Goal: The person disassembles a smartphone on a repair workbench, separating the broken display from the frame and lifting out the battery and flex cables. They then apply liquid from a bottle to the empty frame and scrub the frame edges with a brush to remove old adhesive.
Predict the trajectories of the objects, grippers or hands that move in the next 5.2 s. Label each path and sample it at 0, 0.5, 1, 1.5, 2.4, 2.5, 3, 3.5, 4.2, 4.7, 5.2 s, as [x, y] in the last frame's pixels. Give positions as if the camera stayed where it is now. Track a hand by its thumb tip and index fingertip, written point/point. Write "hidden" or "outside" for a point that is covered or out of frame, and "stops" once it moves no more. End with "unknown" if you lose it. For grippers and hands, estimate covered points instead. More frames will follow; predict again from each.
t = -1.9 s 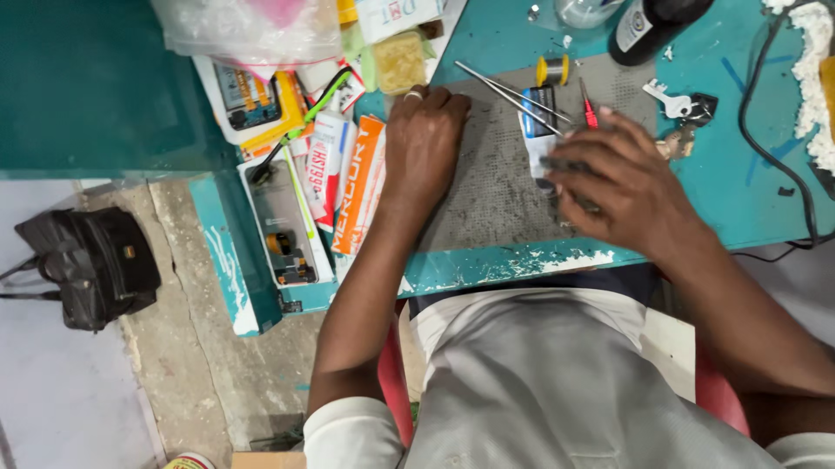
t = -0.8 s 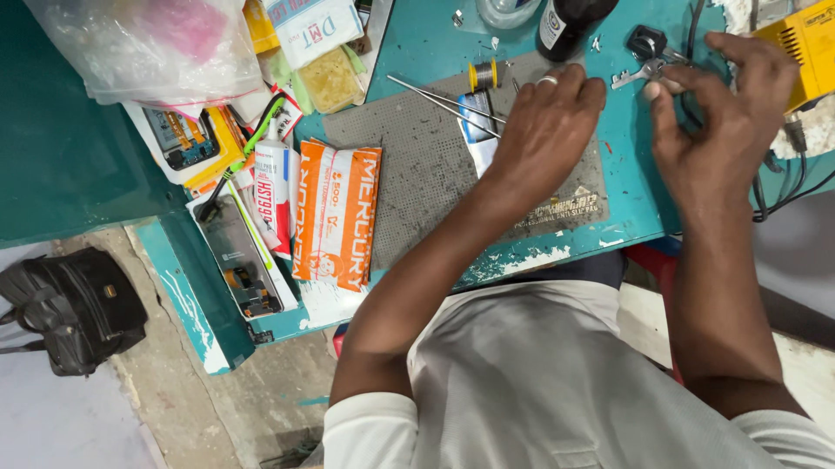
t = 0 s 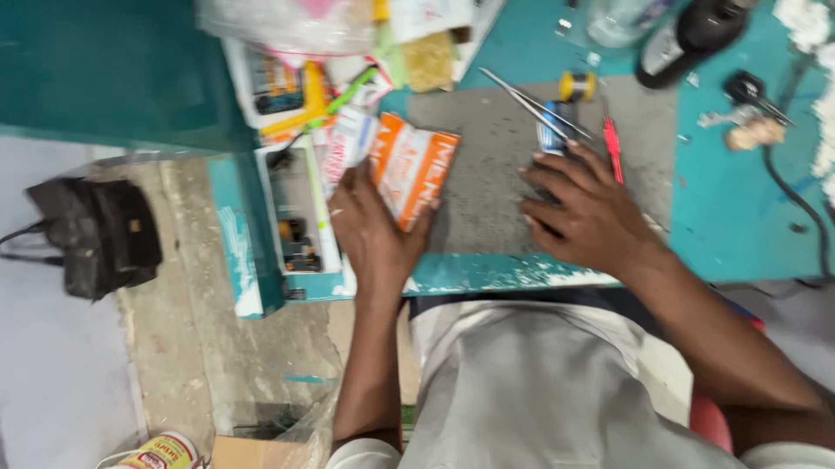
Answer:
orange and white Mercury pouch: [407, 176] [405, 174] [435, 182] [428, 191] [417, 222] [421, 225] [432, 229] [416, 187] stops
orange and white Mercury pouch with handwriting: hidden hidden hidden [422, 202] [426, 217] [427, 218] [430, 227] hidden hidden hidden hidden
red rubber band: hidden hidden hidden hidden [437, 162] [438, 149] [484, 102] [552, 110] [637, 119] stops
left hand: [432, 204]/[365, 158] [413, 212]/[345, 155] [420, 214]/[342, 158] [421, 198]/[360, 138] [368, 234]/[392, 160] [377, 239]/[393, 162] [428, 270]/[401, 162] [421, 227]/[402, 137] [421, 233]/[405, 158] [413, 241]/[406, 163] [418, 231]/[411, 144]
right hand: [533, 222]/[526, 205] [520, 217]/[517, 199] [440, 228]/[428, 201] [442, 229]/[433, 223] [467, 171]/[458, 175] [465, 162]/[455, 165] [494, 123]/[484, 121] [646, 118]/[653, 116] [472, 200]/[470, 188] [438, 206]/[436, 190] [455, 183]/[454, 183]

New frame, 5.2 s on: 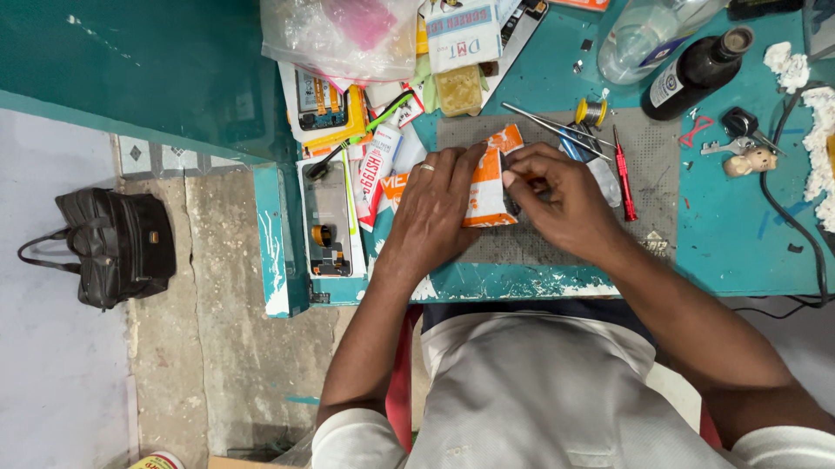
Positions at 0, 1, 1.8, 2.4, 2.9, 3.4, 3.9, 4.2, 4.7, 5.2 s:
orange and white Mercury pouch: [463, 190] [451, 189] [427, 202] [498, 189] [466, 221] [312, 187] stops
orange and white Mercury pouch with handwriting: hidden [489, 176] [489, 176] [489, 176] [489, 176] [489, 176] [487, 174] [486, 173] [463, 196] [493, 207]
opened smartphone with exposed battery: hidden [594, 122] [581, 244] [567, 234] [567, 231] [549, 233] [549, 233] [553, 234] [570, 216] [565, 219]
orange flex cable: hidden [578, 145] [591, 256] [575, 249] [559, 242] [553, 245] [556, 241] [554, 246] [568, 228] hidden
left hand: [473, 230]/[479, 142] [468, 225]/[446, 140] [459, 210]/[433, 171] [519, 243]/[475, 137] [509, 260]/[454, 170] [364, 163]/[264, 126] [486, 214]/[468, 149] [482, 222]/[463, 137] [486, 232]/[443, 135] [515, 238]/[481, 156]
right hand: [514, 183]/[512, 184] [621, 140]/[653, 104] [574, 233]/[560, 205] [553, 217]/[552, 192] [576, 247]/[569, 198] [562, 235]/[558, 198] [554, 249]/[558, 210] [551, 269]/[545, 223] [566, 243]/[562, 201] [522, 240]/[512, 217]

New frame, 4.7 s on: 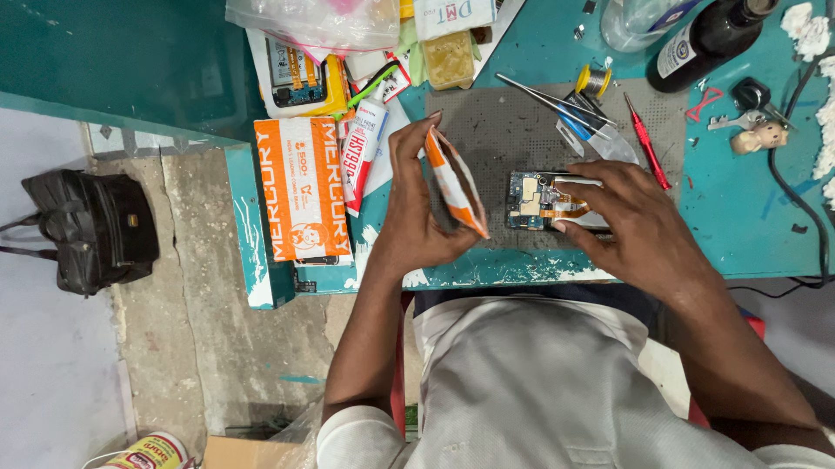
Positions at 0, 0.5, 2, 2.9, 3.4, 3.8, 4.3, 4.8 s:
orange and white Mercury pouch with handwriting: [455, 182] [486, 196] [371, 191] [403, 188] [422, 210] [377, 251] [332, 197] [330, 190]
black phone midframe: hidden hidden [568, 87] [470, 161] [465, 163] [458, 168] [465, 162] [527, 126]
left hand: [480, 220]/[432, 116] [510, 226]/[474, 140] [405, 185]/[349, 141] [463, 225]/[363, 144] [457, 228]/[400, 188] [415, 233]/[371, 249] [377, 181]/[375, 193] [425, 176]/[326, 179]
right hand: [565, 230]/[561, 185] [519, 233]/[508, 208] [665, 78]/[655, 97] [517, 156]/[524, 136] [600, 200]/[609, 181] [530, 149]/[537, 144] [529, 140]/[536, 142] [637, 109]/[638, 107]

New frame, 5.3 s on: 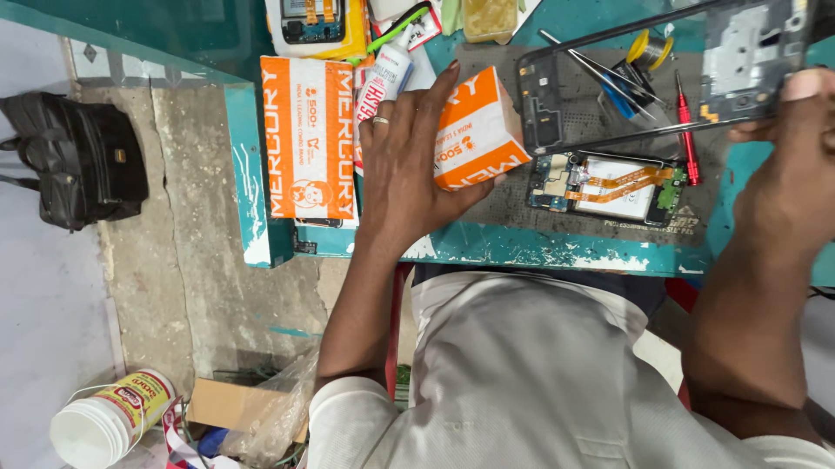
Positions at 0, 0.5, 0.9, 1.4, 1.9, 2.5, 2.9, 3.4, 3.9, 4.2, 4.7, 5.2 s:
orange and white Mercury pouch: [309, 138] [309, 138] [309, 138] [309, 138] [309, 138] [309, 138] [309, 128] [490, 200] [489, 219] [311, 91] [311, 123] [311, 123]
orange and white Mercury pouch with handwriting: [463, 134] [477, 140] [489, 150] [439, 142] [405, 131] [438, 141] [450, 132] [450, 132] [450, 132] [450, 132] [470, 123] [446, 123]
black phone midframe: [659, 78] [604, 97] [535, 123] [630, 73] [558, 113] [614, 98] [447, 144] [456, 127] [456, 127] [456, 127] [470, 124] [449, 123]
left hand: [493, 182]/[449, 66] [498, 190]/[475, 78] [516, 192]/[483, 90] [477, 178]/[412, 89] [462, 155]/[379, 71] [458, 163]/[390, 93] [362, 151]/[252, 93] [512, 213]/[458, 151] [512, 216]/[446, 187] [357, 121]/[244, 63] [479, 164]/[436, 103] [470, 146]/[424, 102]
right hand: [799, 107]/[774, 102] [718, 111]/[728, 107] [583, 133]/[585, 129] [755, 60]/[759, 51] [659, 75]/[655, 76] [731, 82]/[714, 86] [520, 101]/[521, 88] [589, 254]/[624, 188] [589, 290]/[639, 247] [749, 215]/[829, 151] [606, 227]/[631, 165] [598, 222]/[630, 165]

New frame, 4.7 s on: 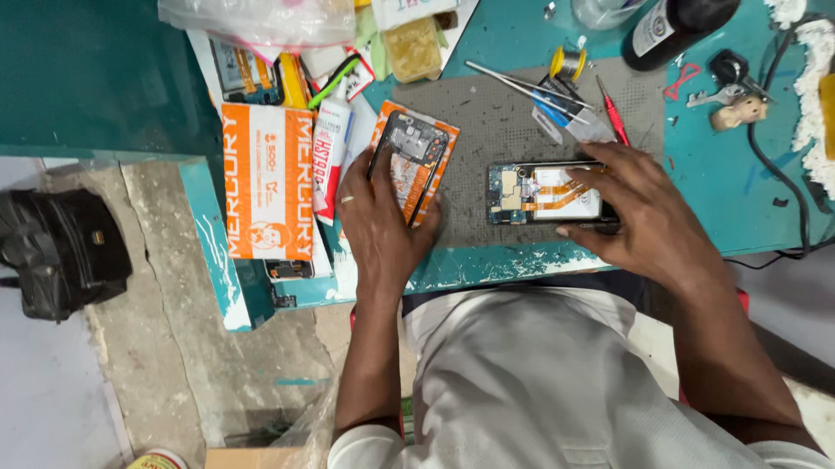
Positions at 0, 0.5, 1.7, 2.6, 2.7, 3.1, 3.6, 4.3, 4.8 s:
orange and white Mercury pouch with handwriting: [410, 167] [393, 169] [401, 176] [388, 189] stops
opened smartphone with exposed battery: [555, 193] [549, 191] [551, 192] [471, 187] [465, 190] [456, 192] [455, 187] [457, 185] [477, 191]
black phone midframe: [407, 169] [394, 168] [396, 173] [388, 181] stops
orange flex cable: [557, 203] [551, 202] [555, 204] [479, 209] [473, 212] [464, 213] [464, 208] [469, 204] [485, 213]
left hand: [436, 194]/[384, 147] [424, 178]/[373, 147] [437, 225]/[417, 212] [397, 199]/[464, 139] [387, 203]/[455, 139] [373, 206]/[443, 137] [371, 200]/[444, 125] [376, 197]/[452, 126] [403, 185]/[491, 145]
right hand: [565, 231]/[573, 172] [558, 228]/[574, 171] [570, 229]/[585, 142] [516, 261]/[552, 187] [525, 252]/[556, 193] [526, 242]/[549, 206] [519, 251]/[543, 212] [579, 196]/[567, 187] [536, 219]/[550, 202]

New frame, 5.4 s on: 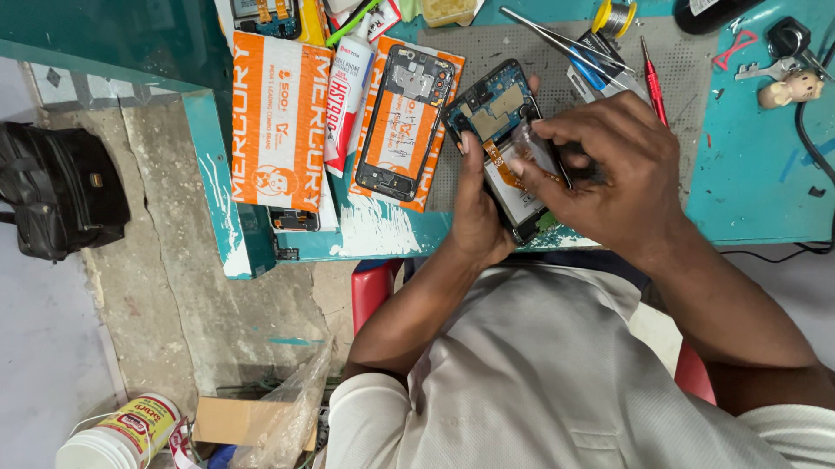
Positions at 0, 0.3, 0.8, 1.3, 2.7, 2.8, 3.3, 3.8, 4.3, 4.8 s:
opened smartphone with exposed battery: [509, 150] [508, 151] [514, 152] [511, 151] [512, 159] [511, 157] [516, 161] [454, 147] [439, 152] [482, 148]
orange flex cable: [505, 169] [513, 180] [517, 180] [515, 178] [519, 187] [517, 185] [519, 188] [594, 153] [542, 103] [542, 103]
left hand: [464, 131]/[529, 105] [468, 126]/[526, 99] [465, 124]/[533, 100] [462, 123]/[532, 96] [446, 125]/[538, 133] [447, 134]/[536, 119] [455, 131]/[538, 119] [384, 138]/[462, 86] [362, 141]/[449, 99] [416, 129]/[498, 90]
right hand: [524, 162]/[545, 132] [560, 127]/[570, 109] [569, 123]/[576, 99] [566, 126]/[573, 106] [506, 161]/[513, 140] [504, 161]/[512, 142] [507, 151]/[521, 128] [621, 146]/[637, 134] [550, 155]/[550, 139] [514, 156]/[525, 114]

